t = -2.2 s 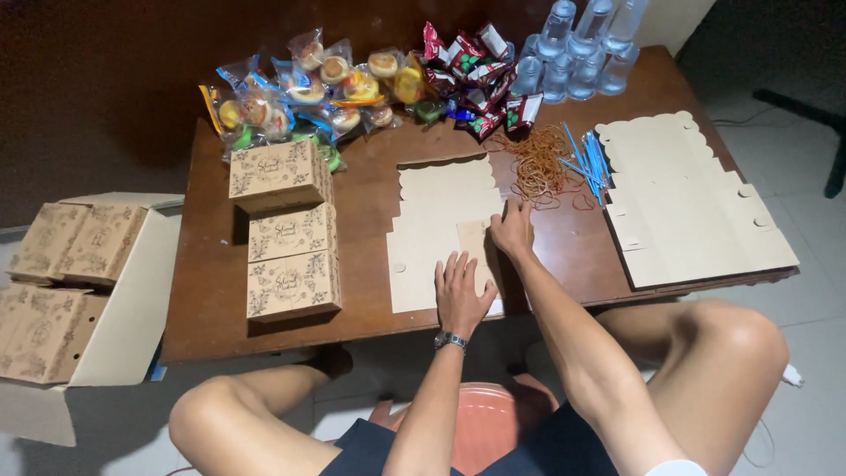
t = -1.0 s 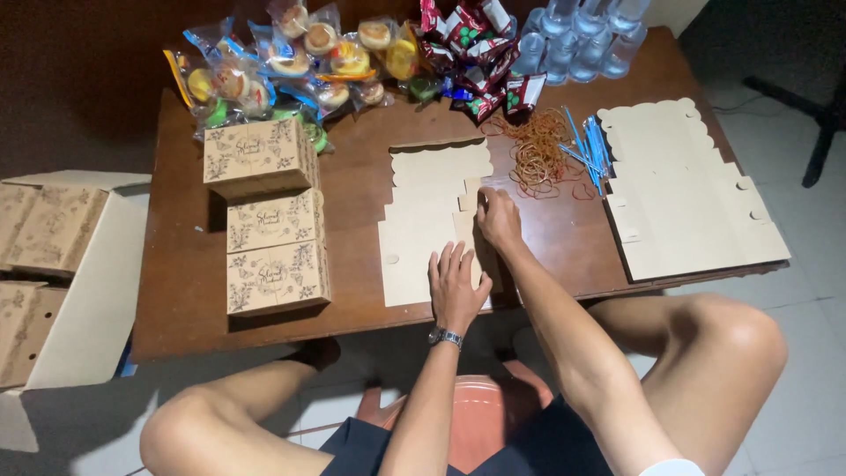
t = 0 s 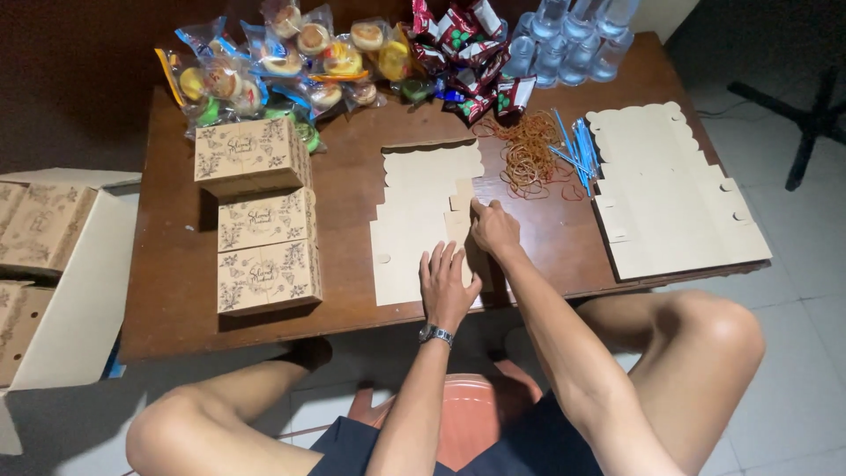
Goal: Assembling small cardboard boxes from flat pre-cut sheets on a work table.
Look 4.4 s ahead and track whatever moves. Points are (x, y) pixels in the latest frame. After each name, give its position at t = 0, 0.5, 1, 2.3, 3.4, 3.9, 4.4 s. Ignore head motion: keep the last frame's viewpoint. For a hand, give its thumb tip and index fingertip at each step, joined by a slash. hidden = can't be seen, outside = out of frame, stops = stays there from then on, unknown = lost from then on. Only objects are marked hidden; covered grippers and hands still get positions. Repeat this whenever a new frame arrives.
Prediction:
left hand: (474, 276)/(463, 252) (473, 280)/(464, 253) (475, 274)/(464, 252) (477, 276)/(467, 259) (472, 275)/(467, 258) (471, 257)/(466, 241) (474, 253)/(475, 212)
right hand: (477, 220)/(471, 203) (481, 243)/(476, 223) (486, 270)/(481, 249) (496, 271)/(492, 262) (478, 236)/(474, 219) (480, 249)/(477, 236) (477, 292)/(474, 274)

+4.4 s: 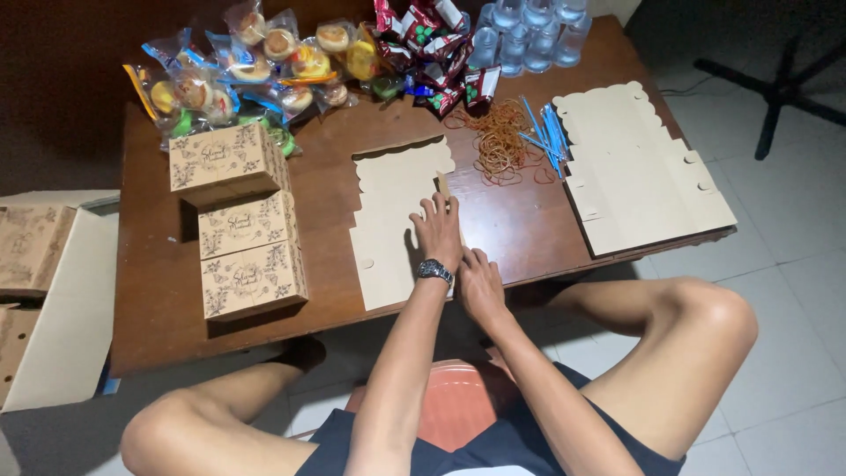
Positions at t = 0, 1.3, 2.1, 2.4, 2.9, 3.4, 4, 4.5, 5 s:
left hand: (453, 243)/(451, 203) (424, 299)/(412, 282) (401, 309)/(365, 297) (417, 310)/(386, 286) (436, 314)/(422, 289) (426, 304)/(409, 282) (418, 297)/(402, 273) (425, 322)/(410, 295) (423, 321)/(409, 295)
right hand: (459, 280)/(455, 264) (432, 282)/(444, 259) (414, 287)/(417, 260) (415, 287)/(420, 259) (433, 276)/(439, 252) (427, 295)/(417, 267) (417, 290)/(418, 267) stops

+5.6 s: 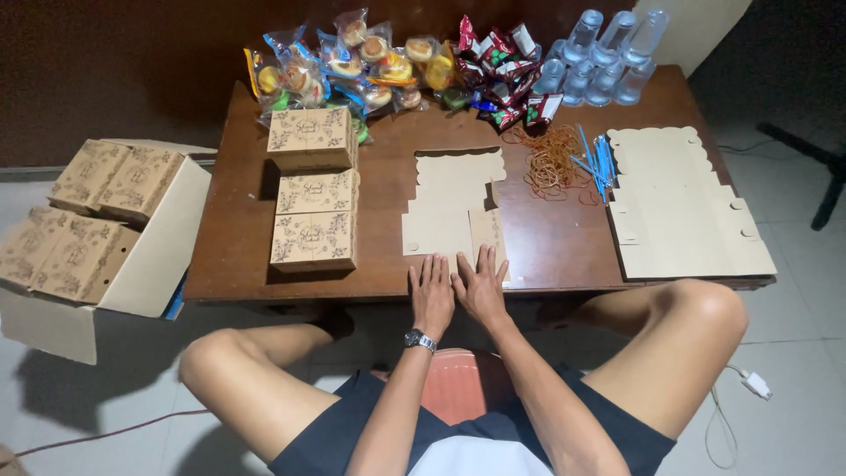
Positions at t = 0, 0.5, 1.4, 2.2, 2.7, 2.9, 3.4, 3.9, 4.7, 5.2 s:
left hand: (448, 284)/(446, 259) (434, 266)/(418, 251) (421, 255)/(415, 246) (433, 259)/(409, 248) (457, 259)/(441, 232) (466, 263)/(453, 239) (459, 261)/(455, 248) (459, 261)/(440, 246) (464, 255)/(442, 239) (462, 239)/(440, 225)
right hand: (451, 275)/(457, 254) (451, 274)/(456, 255) (449, 273)/(456, 253) (450, 274)/(456, 255) (459, 271)/(467, 238) (455, 273)/(458, 240) (455, 266)/(461, 242) stops

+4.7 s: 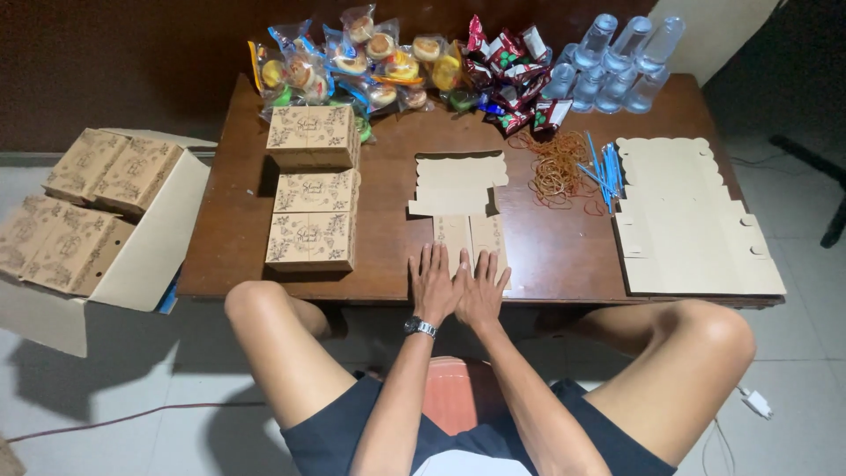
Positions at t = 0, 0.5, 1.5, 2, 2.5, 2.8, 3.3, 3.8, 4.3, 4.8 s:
left hand: (466, 265)/(444, 246) (465, 248)/(442, 232) (461, 251)/(443, 237) (463, 281)/(447, 267) (447, 249)/(413, 211) (445, 249)/(419, 203) (447, 247)/(446, 200) (452, 241)/(418, 198) (453, 242)/(442, 212) (460, 236)/(442, 202)

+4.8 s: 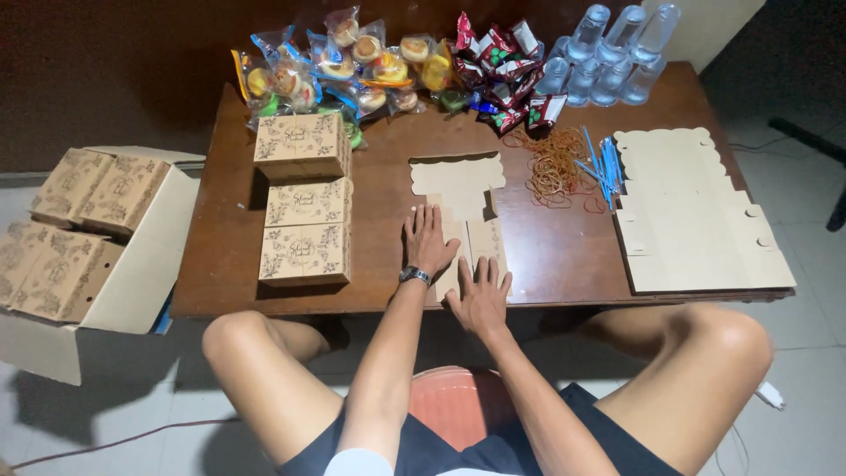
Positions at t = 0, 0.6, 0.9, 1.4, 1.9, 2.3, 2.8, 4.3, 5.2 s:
flat pre-cut cardboard box sheet: (463, 223) (463, 225) (464, 223) (462, 224) (461, 223) (464, 226) (456, 227) (484, 249) (481, 245)
left hand: (456, 242)/(437, 208) (461, 243)/(436, 202) (453, 251)/(437, 221) (449, 245)/(437, 216) (447, 224)/(434, 198) (451, 231)/(437, 207) (447, 268)/(436, 239) (432, 298)/(426, 273) (424, 291)/(418, 273)

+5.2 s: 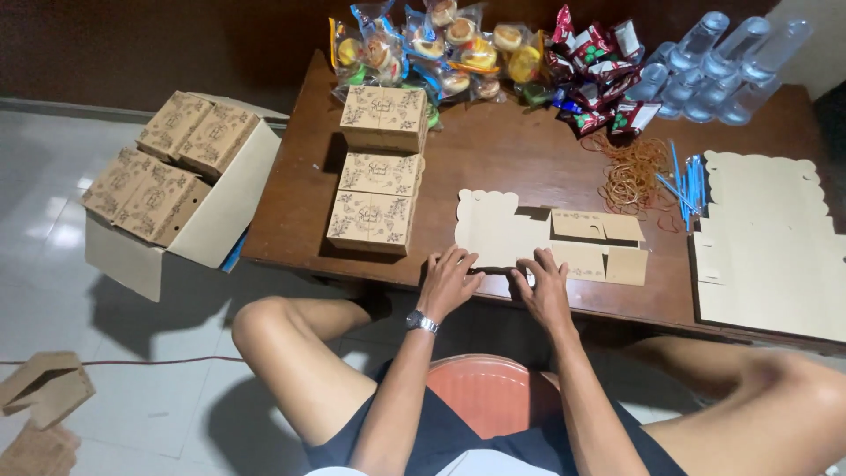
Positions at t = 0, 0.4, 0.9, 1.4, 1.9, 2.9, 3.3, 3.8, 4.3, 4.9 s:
left hand: (481, 276)/(477, 258) (475, 267)/(470, 267) (476, 263)/(468, 266) (475, 269)/(473, 265) (484, 272)/(475, 265) (493, 274)/(476, 265) (473, 271)/(471, 264) (469, 269)/(472, 264) (466, 286)/(464, 261) (469, 265)/(466, 256)

